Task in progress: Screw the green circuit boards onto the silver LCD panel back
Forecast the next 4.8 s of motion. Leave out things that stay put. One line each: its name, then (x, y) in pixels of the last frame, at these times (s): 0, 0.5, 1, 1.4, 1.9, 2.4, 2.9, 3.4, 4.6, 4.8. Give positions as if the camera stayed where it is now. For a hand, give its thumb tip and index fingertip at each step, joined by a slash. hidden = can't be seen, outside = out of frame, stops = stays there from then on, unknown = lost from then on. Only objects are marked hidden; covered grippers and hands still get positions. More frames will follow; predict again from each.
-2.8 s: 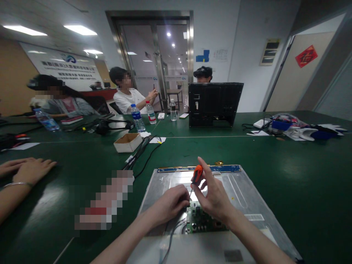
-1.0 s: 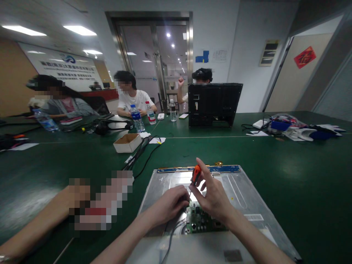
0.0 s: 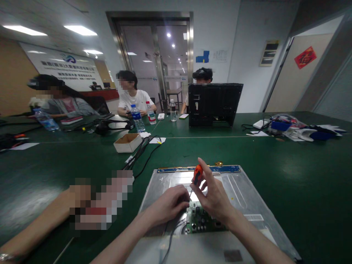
orange and black screwdriver: (196, 177) (196, 178) (197, 177) (197, 177) (198, 176) (200, 174) (200, 174) (202, 172) (202, 184) (202, 185)
left hand: (186, 204)/(186, 204) (186, 204)/(187, 205) (186, 204)/(186, 205) (185, 205)/(185, 205) (184, 204)/(185, 204) (181, 192)/(187, 188) (179, 190)/(181, 195) (177, 200)/(179, 205) (183, 230)/(189, 236) (183, 231)/(191, 234)
right hand: (194, 185)/(198, 158) (194, 186)/(197, 159) (195, 184)/(199, 158) (195, 185)/(199, 158) (196, 183)/(201, 156) (197, 180)/(203, 154) (197, 180)/(203, 154) (199, 180)/(205, 152) (200, 193)/(205, 162) (199, 193)/(205, 162)

